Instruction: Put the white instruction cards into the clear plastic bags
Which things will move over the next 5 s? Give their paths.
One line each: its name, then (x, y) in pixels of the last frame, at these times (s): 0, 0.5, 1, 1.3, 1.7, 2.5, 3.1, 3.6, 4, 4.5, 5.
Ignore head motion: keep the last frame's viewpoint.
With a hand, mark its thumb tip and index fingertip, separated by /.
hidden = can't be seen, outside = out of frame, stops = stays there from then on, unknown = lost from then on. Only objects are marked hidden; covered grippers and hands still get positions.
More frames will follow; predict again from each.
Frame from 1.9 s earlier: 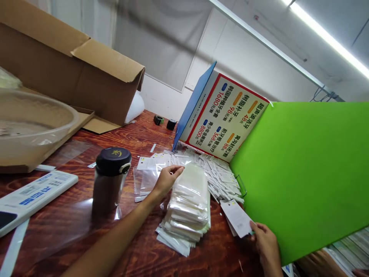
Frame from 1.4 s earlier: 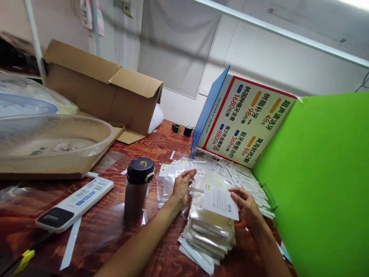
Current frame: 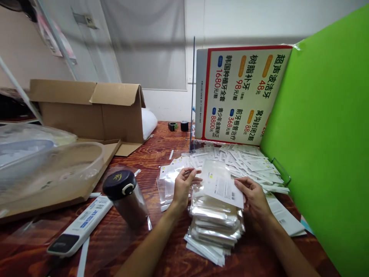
white instruction card: (224, 189) (230, 199) (229, 193) (228, 190) (221, 182) (212, 182) hidden hidden hidden hidden hidden
white instruction card: hidden hidden hidden hidden hidden (279, 219) (279, 219) (278, 215) (287, 200) (210, 202) (219, 194)
clear plastic bag: hidden hidden hidden hidden hidden hidden (214, 184) (208, 180) (207, 181) (202, 176) (208, 175)
left hand: (197, 170)/(194, 172) (199, 173)/(191, 169) (198, 172)/(191, 171) (200, 172)/(194, 171) (203, 174)/(199, 171) (215, 191)/(215, 187) (206, 180)/(201, 174) (197, 175)/(194, 166) (196, 171)/(196, 171) (187, 167)/(188, 172) (194, 170)/(195, 173)
right hand: (236, 182)/(236, 183) (237, 183)/(237, 185) (238, 182)/(239, 183) (239, 181)/(240, 182) (236, 184)/(235, 177) (227, 196)/(233, 178) (271, 187)/(274, 184) (282, 221)/(298, 221) (308, 204)/(319, 208) (225, 184)/(228, 187) (231, 184)/(234, 189)

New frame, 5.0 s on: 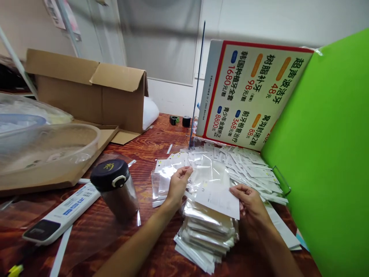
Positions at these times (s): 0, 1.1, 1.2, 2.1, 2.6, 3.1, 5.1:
white instruction card: (218, 198) (218, 190) (219, 188) (218, 185) (217, 185) (217, 179) hidden
clear plastic bag: (206, 175) (209, 176) (210, 176) (212, 174) (213, 179) (216, 178) hidden
left hand: (193, 168)/(192, 171) (199, 172)/(199, 175) (202, 175)/(201, 177) (206, 178)/(205, 183) (209, 184)/(210, 188) (212, 191)/(211, 195) (195, 170)/(195, 168)
right hand: (231, 188)/(232, 193) (234, 184)/(235, 188) (235, 183)/(235, 187) (221, 201)/(225, 196) (220, 199)/(222, 183) (221, 195)/(227, 196) (287, 228)/(298, 222)

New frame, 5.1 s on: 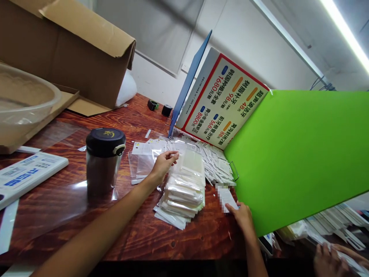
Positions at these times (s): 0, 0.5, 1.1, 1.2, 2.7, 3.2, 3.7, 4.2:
white instruction card: (227, 199) (227, 199) (228, 200) (228, 199) (233, 195) (198, 175) (198, 182) (200, 168)
clear plastic bag: (186, 160) (186, 160) (186, 156) (187, 157) (185, 163) (180, 164) (175, 160) (185, 160)
left hand: (182, 154)/(179, 153) (182, 153)/(178, 156) (181, 151)/(177, 155) (181, 151)/(177, 156) (182, 155)/(174, 151) (175, 153)/(168, 152) (176, 152)/(168, 153) (181, 156)/(175, 156)
right hand: (233, 200)/(239, 196) (228, 204)/(233, 204) (227, 206)/(234, 202) (227, 208)/(235, 201) (244, 194)/(246, 197) (205, 168)/(203, 169) (208, 181)/(202, 179) (208, 174)/(205, 173)

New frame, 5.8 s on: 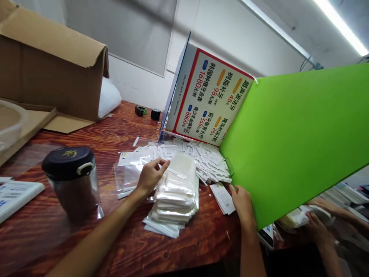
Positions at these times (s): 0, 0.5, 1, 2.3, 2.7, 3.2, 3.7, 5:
white instruction card: (223, 198) (221, 201) (221, 202) (174, 183) (180, 179) (183, 167) (185, 172) (180, 172)
clear plastic bag: (179, 171) (179, 171) (177, 173) (161, 166) (166, 164) (168, 156) (177, 168) (176, 174)
left hand: (172, 163)/(169, 167) (167, 166)/(167, 164) (167, 163)/(166, 168) (155, 156)/(148, 154) (162, 157)/(152, 158) (169, 161)/(162, 161) (172, 163)/(167, 161) (169, 159)/(171, 161)
right hand: (230, 184)/(231, 187) (226, 199)/(234, 203) (227, 206)/(235, 213) (191, 179)/(187, 173) (191, 177)/(189, 174) (192, 177)/(192, 171) (195, 181)/(191, 181) (183, 189)/(187, 185)

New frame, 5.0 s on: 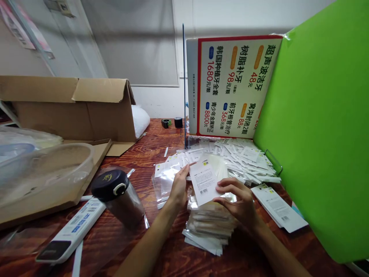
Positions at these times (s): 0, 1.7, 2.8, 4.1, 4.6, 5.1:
white instruction card: (280, 209) (274, 200) (283, 198) (284, 185) (218, 156) (208, 189)
clear plastic bag: hidden (208, 176) (206, 178) hidden (163, 184) (180, 162)
left hand: (193, 165)/(197, 166) (198, 173)/(197, 166) (196, 170)/(197, 174) unknown
right hand: (215, 198)/(218, 193) (281, 201)/(292, 209) (293, 203)/(299, 203) (298, 193)/(301, 191) (234, 163)/(230, 157) (223, 197)/(222, 190)

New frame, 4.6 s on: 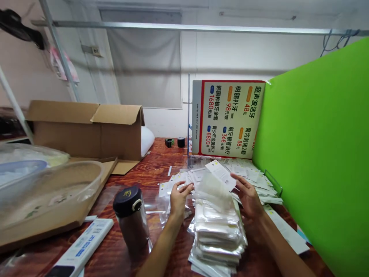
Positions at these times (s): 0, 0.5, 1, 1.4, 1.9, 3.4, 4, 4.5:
white instruction card: (221, 175) (215, 206) (221, 217) (217, 197) (215, 194) (216, 186) (251, 171) hidden
clear plastic bag: (172, 202) (187, 180) (194, 182) (197, 187) (205, 186) (216, 186) (251, 171) hidden
clear plastic bag: hidden hidden hidden hidden hidden hidden (219, 193) (200, 179)
left hand: (193, 184)/(185, 182) (193, 182)/(186, 182) (198, 184)/(191, 184) (200, 184)/(197, 185) (202, 184)/(200, 184) (221, 200)/(218, 196) (207, 188)/(207, 191) (186, 193)/(188, 192)
right hand: (237, 181)/(232, 175) (229, 214)/(227, 207) (240, 213)/(234, 209) (234, 202)/(231, 198) (230, 204)/(228, 200) (223, 202)/(228, 198) (252, 182)/(253, 176) (209, 174)/(210, 170)

